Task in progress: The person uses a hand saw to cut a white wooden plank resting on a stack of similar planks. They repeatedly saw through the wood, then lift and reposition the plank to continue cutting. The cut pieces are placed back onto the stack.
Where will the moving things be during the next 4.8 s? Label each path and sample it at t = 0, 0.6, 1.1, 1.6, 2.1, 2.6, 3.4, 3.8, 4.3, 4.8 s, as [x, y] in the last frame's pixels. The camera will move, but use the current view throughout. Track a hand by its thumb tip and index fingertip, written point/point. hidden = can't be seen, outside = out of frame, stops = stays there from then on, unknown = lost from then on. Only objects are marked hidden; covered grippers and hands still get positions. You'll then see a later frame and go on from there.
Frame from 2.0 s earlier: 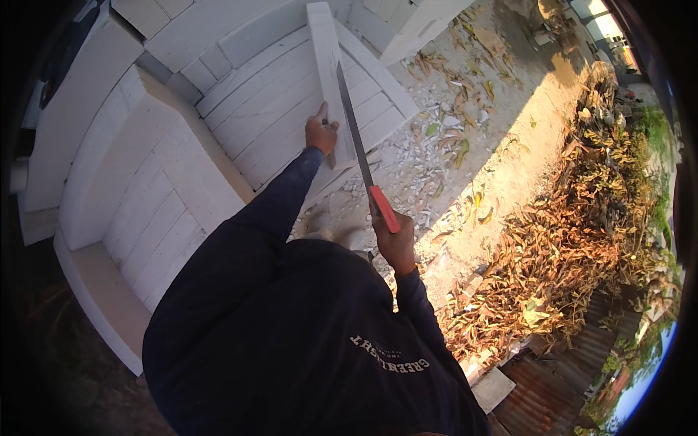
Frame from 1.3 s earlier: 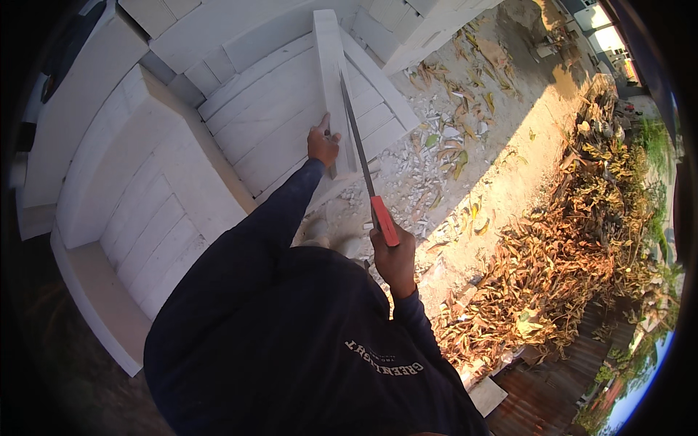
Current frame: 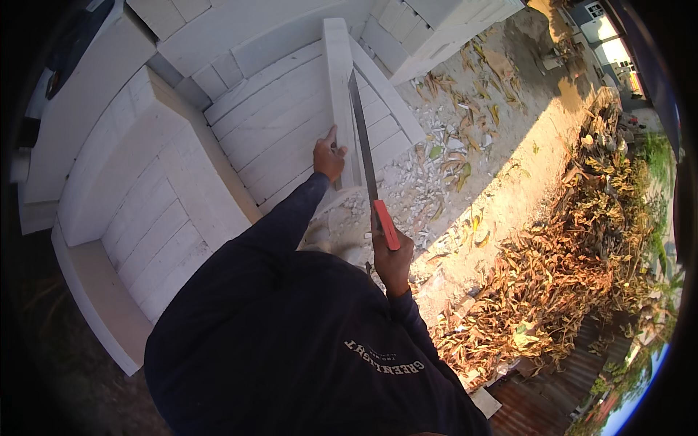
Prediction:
hand saw with red handle: [369, 171] [366, 172] [431, 197] [413, 317] [414, 301] [420, 300] [399, 317] [412, 304] [426, 218] [386, 204]
long white plank-like block: [342, 105] [343, 105] [345, 106] [329, 102] [332, 104] [339, 118] [368, 122] [369, 125] [376, 115] [378, 119]
left hand: [343, 150]/[334, 125] [343, 149]/[334, 126] [354, 113]/[321, 98] [336, 87]/[309, 78] [339, 91]/[313, 79] [336, 120]/[328, 89] [355, 102]/[376, 119] [361, 106]/[383, 120] [370, 139]/[361, 135] [382, 141]/[364, 131]
right hand: [378, 232]/[380, 231] [377, 233]/[381, 205] [434, 273]/[432, 277] [408, 328]/[407, 332] [409, 316]/[410, 312] [419, 315]/[420, 309] [387, 341]/[393, 332] [398, 331]/[405, 321] [418, 278]/[423, 264] [381, 262]/[391, 242]

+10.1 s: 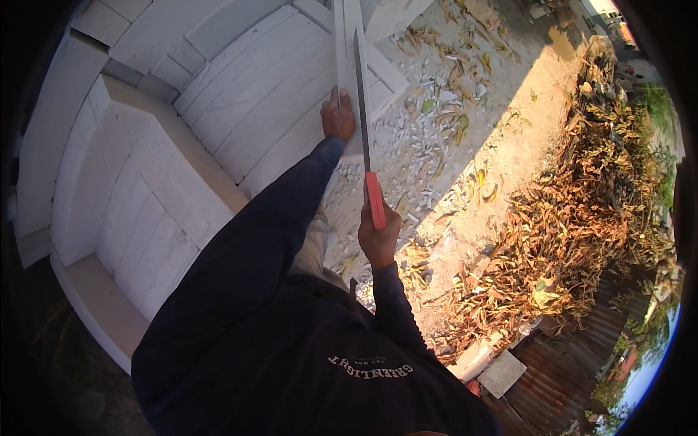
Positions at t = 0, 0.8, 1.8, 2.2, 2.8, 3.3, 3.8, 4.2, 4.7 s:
hand saw with red handle: [366, 140] [366, 114] [365, 137] [365, 126] [366, 114] [366, 120] [367, 116] [365, 132] [365, 139]
left hand: [344, 91]/[337, 87] [345, 95]/[339, 86] [344, 93]/[338, 85] [345, 94]/[339, 85] [341, 93]/[340, 86] [344, 90]/[340, 81] [348, 90]/[342, 82] [355, 91]/[339, 77] [360, 99]/[357, 83]
right hand: [368, 201]/[367, 209] [370, 183]/[370, 164] [369, 203]/[373, 178] [366, 193]/[370, 178] [367, 185]/[371, 161] [364, 191]/[370, 166] [367, 183]/[371, 167] [365, 201]/[370, 177] [365, 202]/[367, 203]

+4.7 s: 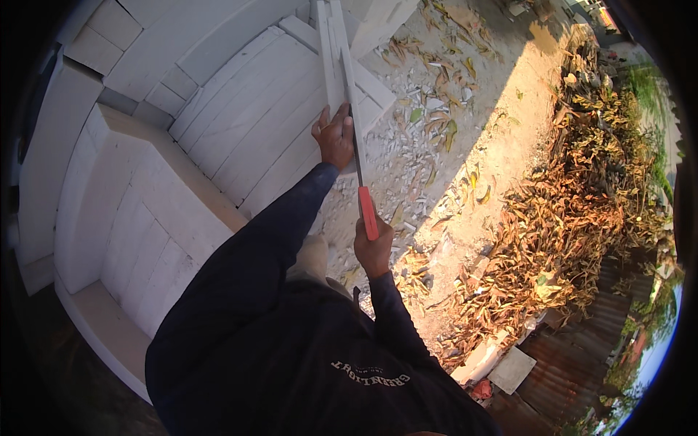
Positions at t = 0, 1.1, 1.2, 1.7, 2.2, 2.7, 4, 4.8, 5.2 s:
hand saw with red handle: [358, 158] [360, 165] [360, 166] [357, 168] [361, 164] [363, 193] [363, 194] [364, 212] [357, 174]
long white plank-like block: [338, 85] [340, 86] [341, 86] [344, 95] [342, 98] [341, 94] [340, 89] [340, 102] [341, 102]
left hand: [350, 120]/[346, 104] [349, 101]/[343, 91] [349, 100]/[345, 97] [351, 93]/[344, 94] [352, 86]/[342, 82] [358, 115]/[349, 114] [357, 106]/[348, 115] [336, 123]/[328, 116] [335, 121]/[329, 117]
right hand: [362, 219]/[364, 219] [360, 226]/[364, 210] [360, 227]/[364, 209] [360, 229]/[366, 207] [370, 228]/[373, 200] [372, 260]/[376, 236] [368, 259]/[375, 236] [368, 275]/[375, 252] [363, 239]/[368, 219]

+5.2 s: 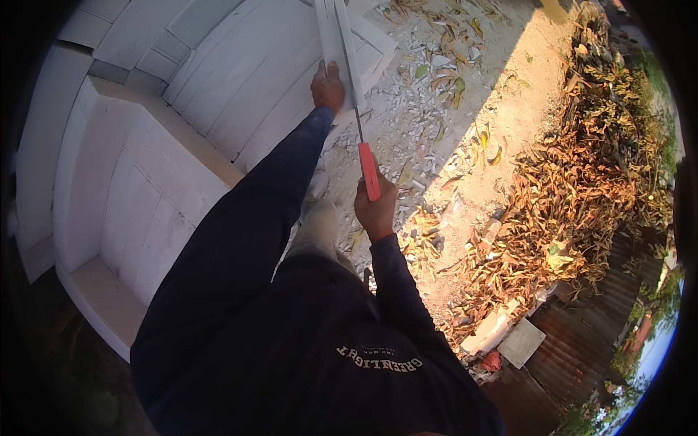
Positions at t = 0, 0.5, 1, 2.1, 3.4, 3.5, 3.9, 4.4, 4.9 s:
hand saw with red handle: [357, 112] [356, 93] [355, 88] [363, 114] [363, 116] [358, 83] [362, 117] [357, 86] [355, 70]
right hand: [365, 183]/[370, 161] [364, 161]/[367, 137] [367, 153]/[367, 129] [373, 178]/[373, 157] [376, 172]/[372, 165] [375, 147]/[371, 140] [376, 177]/[369, 170] [371, 155]/[368, 141] [366, 127]/[368, 136]

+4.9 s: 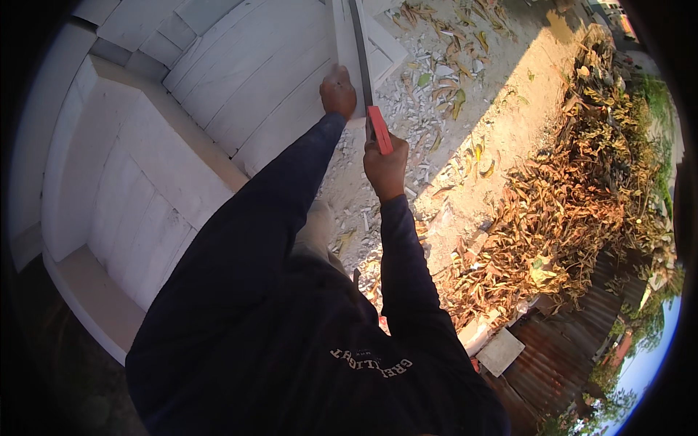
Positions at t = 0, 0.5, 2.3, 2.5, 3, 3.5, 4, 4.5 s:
hand saw with red handle: [365, 78] [370, 95] [371, 98] [374, 162] [374, 164] [384, 188] [372, 145] [368, 139]
right hand: [372, 137]/[373, 146] [380, 164]/[379, 145] [375, 167]/[376, 172] [379, 231]/[382, 208] [379, 222]/[381, 208] [391, 264]/[392, 253] [377, 218]/[384, 195] [373, 211]/[381, 188]

